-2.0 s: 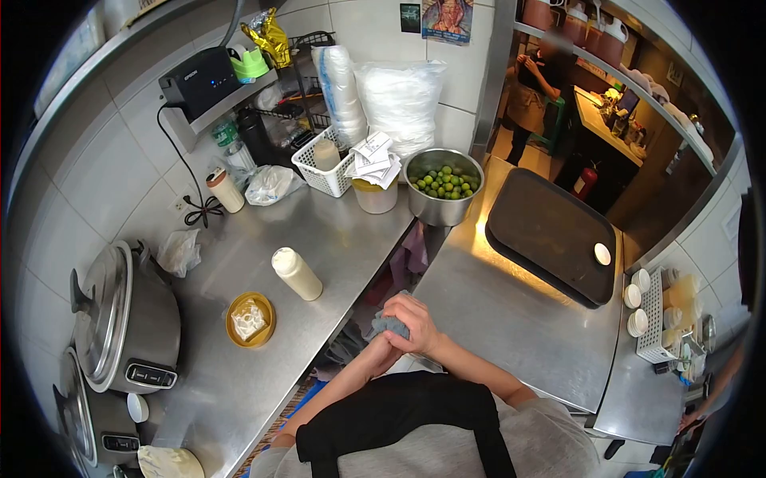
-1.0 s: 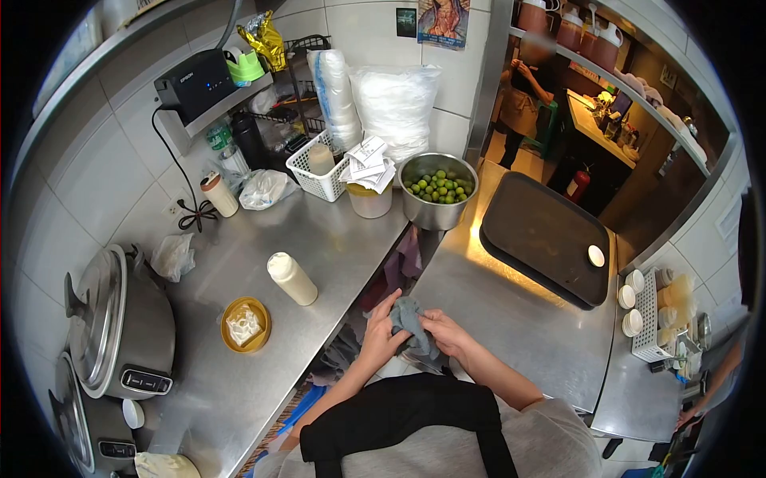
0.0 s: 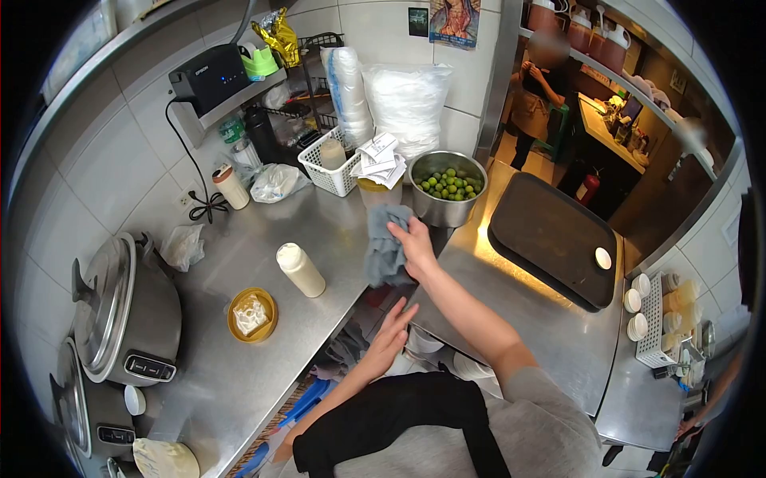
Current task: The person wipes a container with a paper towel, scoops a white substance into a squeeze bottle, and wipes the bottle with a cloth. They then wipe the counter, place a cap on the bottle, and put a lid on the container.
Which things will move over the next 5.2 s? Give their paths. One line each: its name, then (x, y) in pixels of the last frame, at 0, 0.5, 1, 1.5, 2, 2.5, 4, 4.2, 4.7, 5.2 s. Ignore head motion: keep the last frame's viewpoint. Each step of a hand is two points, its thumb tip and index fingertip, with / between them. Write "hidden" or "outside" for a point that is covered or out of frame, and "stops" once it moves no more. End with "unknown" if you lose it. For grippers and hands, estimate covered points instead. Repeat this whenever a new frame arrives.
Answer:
gray cloth: (387, 245) (352, 229) stops
squeeze bottle of white sauce: (300, 270) (300, 270) (300, 270) (300, 270) (297, 286) (227, 377) (214, 382) (215, 380) (215, 390) (212, 393)
clear plastic tub of mayonnaise: (166, 460) (166, 460) (166, 460) (166, 460) (166, 460) (166, 460) (169, 455) (171, 428) (172, 399) (172, 399)
left hand: (405, 329)/(411, 303) (285, 358)/(305, 346) (246, 353)/(229, 340) (302, 291)/(272, 261) (315, 289)/(287, 266) (250, 377)/(223, 365) outside/(162, 474) outside/(177, 462) (217, 465)/(210, 448) (230, 435)/(210, 415)
right hand: (388, 221)/(390, 211) (354, 261)/(357, 238) (395, 280)/(403, 254) (429, 352)/(444, 330) (467, 409)/(487, 393) (373, 408)/(372, 385) (228, 403)/(218, 369) (229, 398)/(220, 369) (229, 406)/(224, 382) (264, 321)/(259, 303)

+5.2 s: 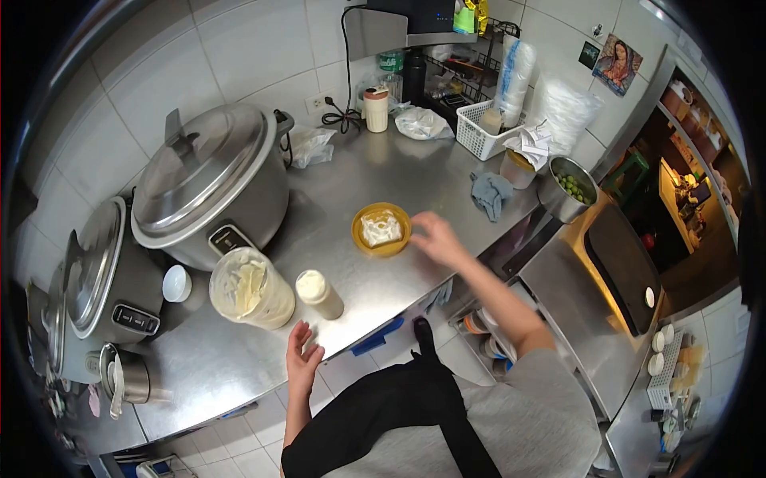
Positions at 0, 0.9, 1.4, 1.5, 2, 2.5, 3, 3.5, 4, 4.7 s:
squeeze bottle of white sauce: (320, 294) (318, 300) (312, 307) (315, 305) (313, 293) (337, 266) (324, 282) (320, 290) (307, 328) (316, 338)
translucent nozzle cap: hidden hidden hidden hidden (475, 103) (348, 237) (317, 258) (316, 260) (299, 304) (309, 312)
left hand: (324, 346)/(302, 319) (336, 299)/(305, 304) (333, 301)/(311, 307) (335, 296)/(310, 303) (332, 286)/(302, 292) (360, 276)/(329, 259) (344, 299)/(313, 287) (343, 313)/(316, 289) (332, 348)/(291, 320) (341, 358)/(297, 330)
right hand: (411, 236)/(411, 217) (471, 135)/(465, 121) (480, 142)/(475, 131) (481, 141)/(475, 130) (476, 105)/(473, 95) (360, 239)/(336, 229) (327, 255)/(295, 248) (321, 261)/(305, 256) (311, 306)/(275, 305) (338, 324)/(289, 319)

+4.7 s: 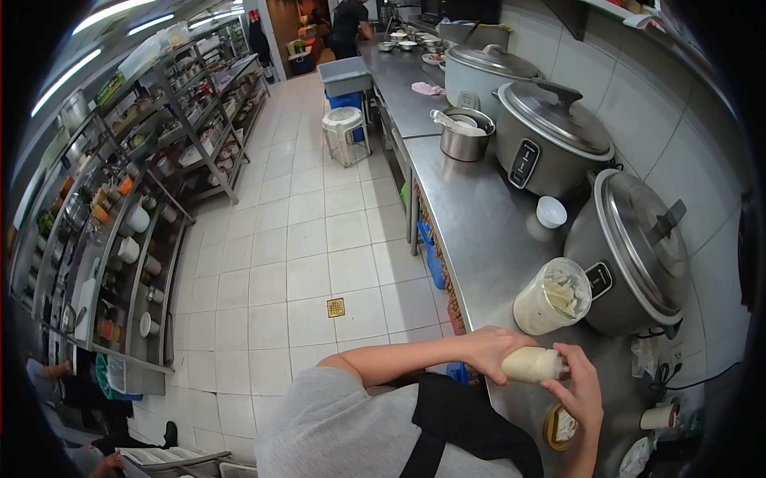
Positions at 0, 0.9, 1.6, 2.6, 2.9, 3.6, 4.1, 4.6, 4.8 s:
squeeze bottle of white sauce: (531, 364) (550, 399) (563, 431) (589, 461) (588, 462) hidden outside outside outside
translucent nozzle cap: (557, 364) (587, 410) (580, 441) (610, 468) (610, 468) hidden hidden outside outside
left hand: (500, 379)/(533, 345) (533, 413)/(563, 395) (544, 444)/(586, 423) (571, 475)/(615, 440) outside/(608, 446) (574, 448)/(605, 419) (553, 416)/(568, 403) (551, 403)/(560, 393) (529, 380)/(537, 369)
right hand: (539, 387)/(555, 345) (565, 425)/(595, 394) (569, 437)/(583, 438) (597, 468)/(614, 461) (597, 469)/(611, 459) unknown

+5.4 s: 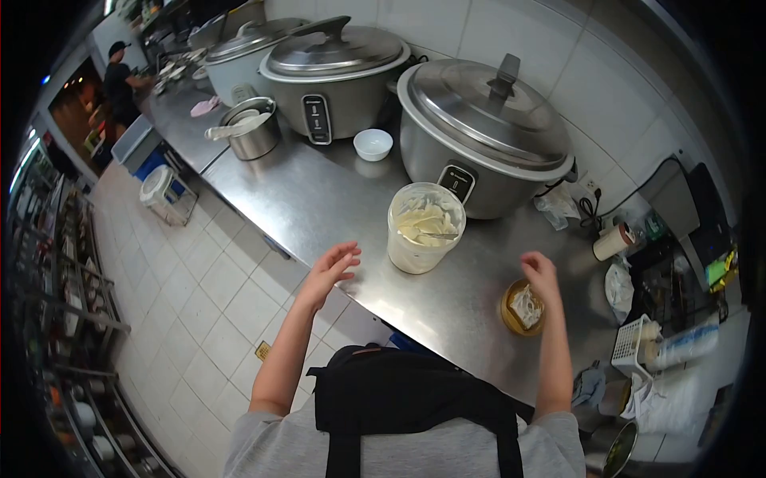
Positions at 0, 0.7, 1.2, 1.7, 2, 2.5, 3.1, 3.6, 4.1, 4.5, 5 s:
clear plastic tub of mayonnaise: (425, 228) (417, 256) (420, 272) (439, 267) (438, 268) (440, 269) (437, 261) (443, 268) (451, 279) stops
yellow lid with paper towel: (524, 307) (524, 307) (524, 307) (524, 307) (525, 307) (515, 252) (525, 320) (541, 342) stops
left hand: (352, 253)/(355, 240) (404, 288)/(391, 230) (407, 309)/(403, 254) (426, 305)/(419, 248) (423, 304)/(414, 247) (422, 306)/(408, 244) (438, 301)/(407, 244) (423, 292)/(402, 240) unknown
right hand: (525, 262)/(523, 255) (445, 294)/(467, 252) (589, 361)/(605, 361) (579, 355)/(590, 353) (548, 320)/(548, 322) (516, 278)/(527, 260) (551, 333)/(552, 329) (577, 394)/(581, 392) unknown

